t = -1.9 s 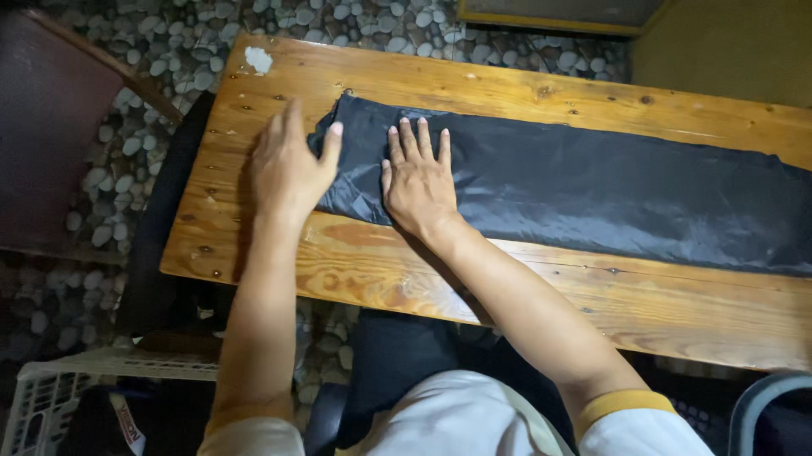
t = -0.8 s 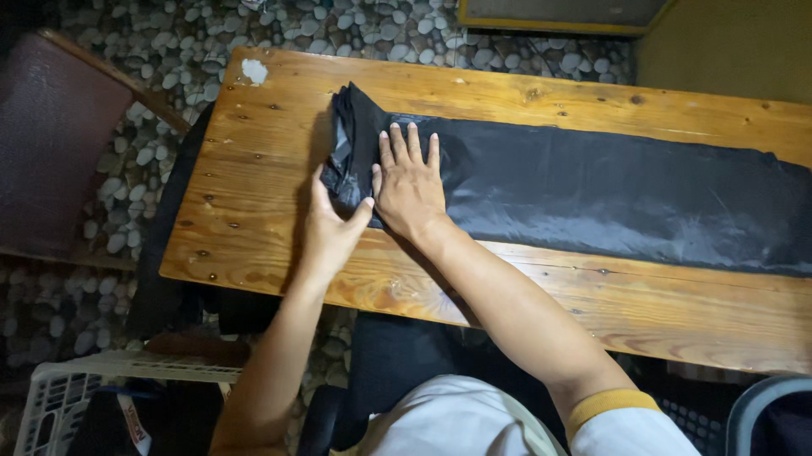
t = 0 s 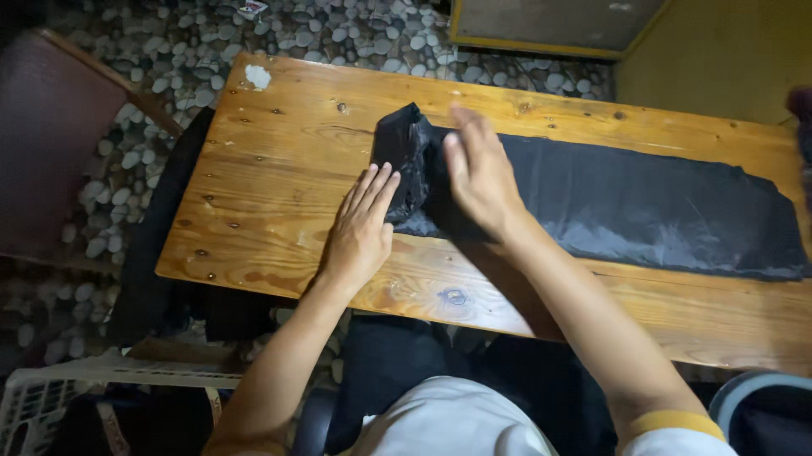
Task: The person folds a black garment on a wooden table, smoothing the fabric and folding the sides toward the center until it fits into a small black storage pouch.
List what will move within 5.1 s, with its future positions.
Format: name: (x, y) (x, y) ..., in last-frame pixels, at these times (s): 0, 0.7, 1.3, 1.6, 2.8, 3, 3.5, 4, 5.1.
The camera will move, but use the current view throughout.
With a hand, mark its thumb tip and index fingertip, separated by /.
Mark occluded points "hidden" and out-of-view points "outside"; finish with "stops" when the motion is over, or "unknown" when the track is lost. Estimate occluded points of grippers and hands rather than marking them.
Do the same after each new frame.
black garment: (586, 200) (589, 201) (597, 200) (597, 202) (602, 202) (605, 203) (621, 207) stops
left hand: (381, 226)/(397, 176) (426, 157)/(421, 127) (436, 165)/(424, 130) (404, 159)/(377, 141) (423, 204)/(389, 157) (425, 207)/(390, 157) (447, 216)/(437, 160) (450, 227)/(450, 173) (450, 232)/(469, 205)
right hand: (450, 142)/(448, 109) (427, 209)/(416, 182) (425, 210)/(418, 182) (426, 210)/(418, 182) (441, 201)/(433, 168) (446, 195)/(443, 167) (460, 190)/(464, 164) (527, 140)/(523, 148) (515, 175)/(513, 146)

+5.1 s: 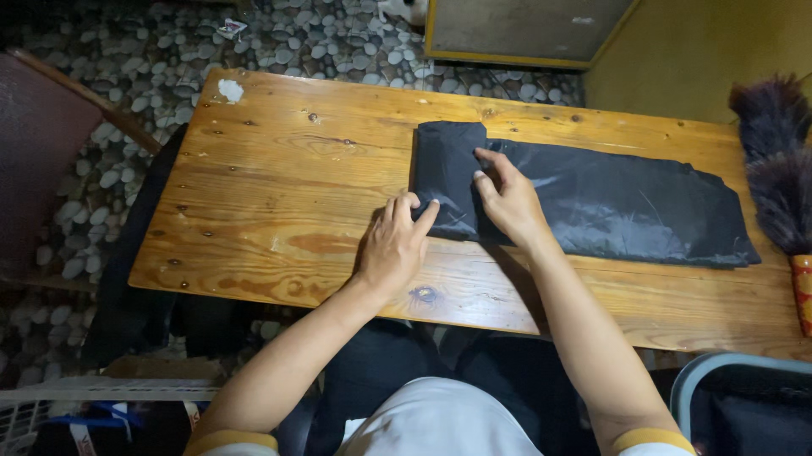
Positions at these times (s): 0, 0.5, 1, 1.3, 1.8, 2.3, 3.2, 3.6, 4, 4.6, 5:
left hand: (420, 233)/(436, 206) (418, 232)/(428, 198) (421, 242)/(430, 208) (427, 237)/(430, 205) (471, 175)/(461, 142) (471, 179)/(459, 147) (470, 180)/(459, 149) (470, 179)/(458, 149) (460, 170)/(452, 142) (440, 153)/(419, 160) (441, 159)/(417, 154)
right hand: (478, 176)/(476, 149) (473, 179)/(478, 151) (474, 182)/(474, 156) (461, 181)/(465, 161) (463, 184)/(464, 162) (463, 186)/(464, 165) (462, 186)/(464, 165) (466, 190)/(464, 166) (467, 193)/(465, 169) (468, 193)/(466, 165) (467, 192)/(466, 161)

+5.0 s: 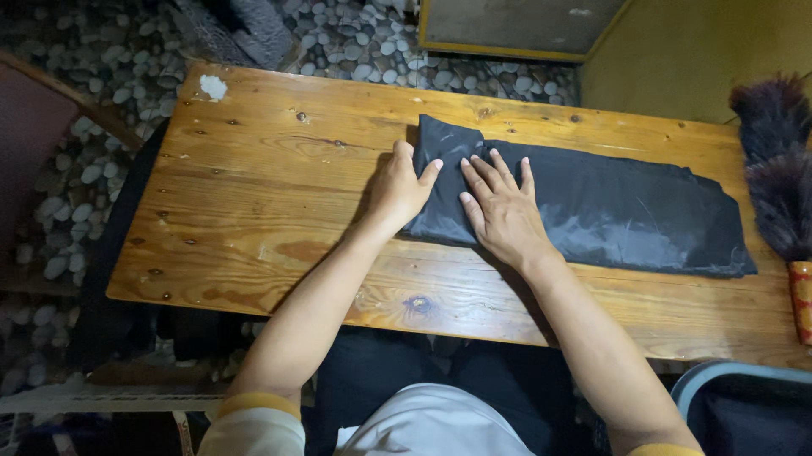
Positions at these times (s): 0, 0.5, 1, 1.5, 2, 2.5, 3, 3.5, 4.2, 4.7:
left hand: (437, 162)/(411, 156) (437, 160)/(409, 136) (467, 190)/(453, 155) (467, 191)/(452, 154) (463, 184)/(450, 148) (433, 164)/(402, 156) (434, 168)/(400, 158) (433, 180)/(396, 169) (449, 193)/(434, 149) (463, 229)/(449, 167)
right hand: (463, 197)/(462, 164) (451, 202)/(456, 167) (467, 195)/(466, 160) (476, 208)/(474, 167) (464, 209)/(464, 170) (462, 210)/(464, 173) (462, 209)/(462, 169) (458, 205)/(461, 166) (497, 187)/(499, 157) (477, 200)/(476, 176)

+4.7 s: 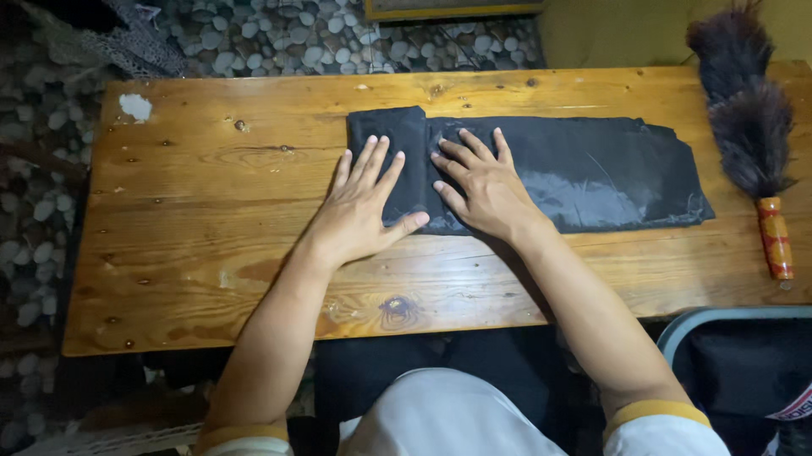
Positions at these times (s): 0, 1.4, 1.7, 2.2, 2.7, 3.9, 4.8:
left hand: (426, 223)/(402, 158) (371, 167)/(344, 160) (373, 160)/(353, 164) (380, 160)/(355, 154) (377, 164)/(349, 142) (433, 185)/(407, 170) (393, 162)/(388, 136)
right hand: (438, 188)/(434, 161) (426, 201)/(422, 165) (427, 201)/(422, 165) (427, 201)/(421, 162) (426, 200)/(422, 161) (647, 207)/(677, 176) (417, 243)/(416, 203)

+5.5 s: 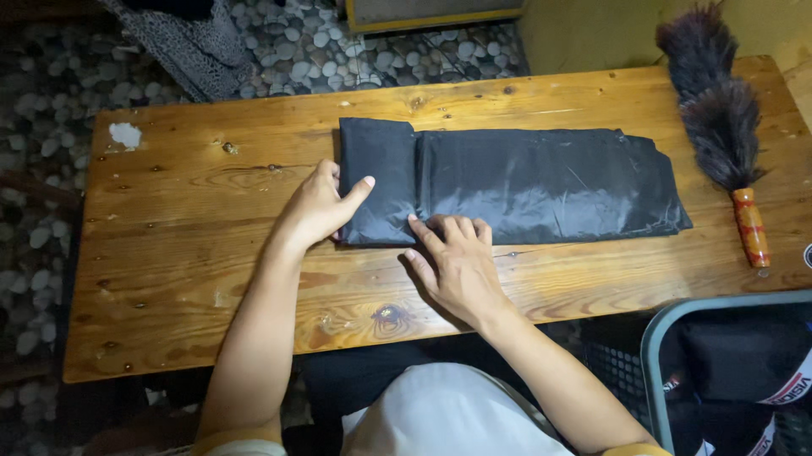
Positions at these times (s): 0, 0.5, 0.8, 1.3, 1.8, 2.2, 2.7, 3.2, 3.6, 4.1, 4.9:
black garment: (510, 185) (534, 183) (556, 185) (557, 183) (536, 181) (523, 180) (523, 182) (525, 182) (484, 187) (482, 185) (489, 186)
left hand: (369, 183)/(339, 181) (423, 231)/(377, 164) (459, 236)/(448, 164) (475, 248)/(503, 192) (459, 251)/(483, 195) (451, 254)/(473, 196) (458, 254)/(471, 196) (448, 239)/(452, 174) (358, 252)/(318, 198) (395, 268)/(366, 200) (366, 257)/(348, 195)
right hand: (408, 255)/(409, 222) (429, 239)/(425, 221) (483, 214)/(460, 201) (501, 218)/(517, 186) (485, 217)/(491, 189) (526, 225)/(545, 196) (617, 243)/(628, 231) (614, 230)/(612, 228) (610, 221)/(614, 218) (602, 205)/(608, 218) (538, 195)/(566, 187)

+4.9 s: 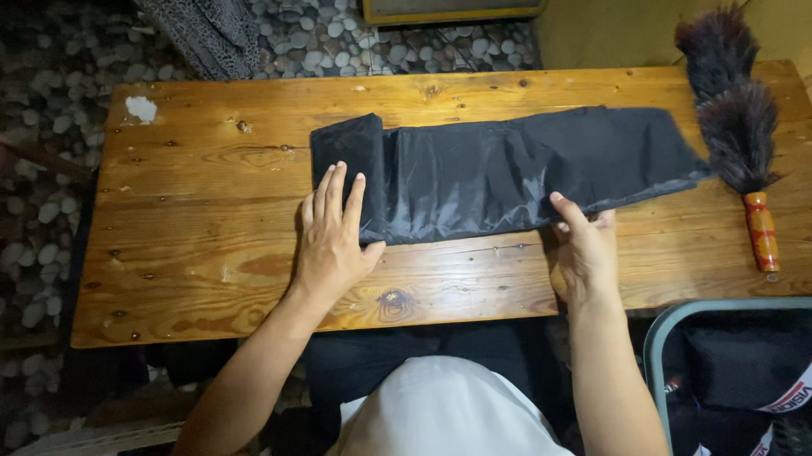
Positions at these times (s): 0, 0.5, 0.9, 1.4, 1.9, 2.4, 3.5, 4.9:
black garment: (501, 176) (496, 176) (466, 174) (409, 181) (407, 180) (400, 179) (408, 179) (409, 184)
left hand: (375, 242)/(361, 177) (365, 236)/(356, 176) (359, 232)/(343, 173) (355, 208)/(329, 168) (372, 224)/(353, 176) (363, 210)/(341, 170) (374, 222)/(360, 166) (392, 236)/(375, 173)
right hand: (550, 187)/(578, 181) (511, 194)/(542, 178) (518, 206)/(521, 197) (494, 224)/(453, 190) (493, 228)/(511, 175) (489, 228)/(484, 177) (501, 235)/(481, 180) (397, 194)/(392, 164)

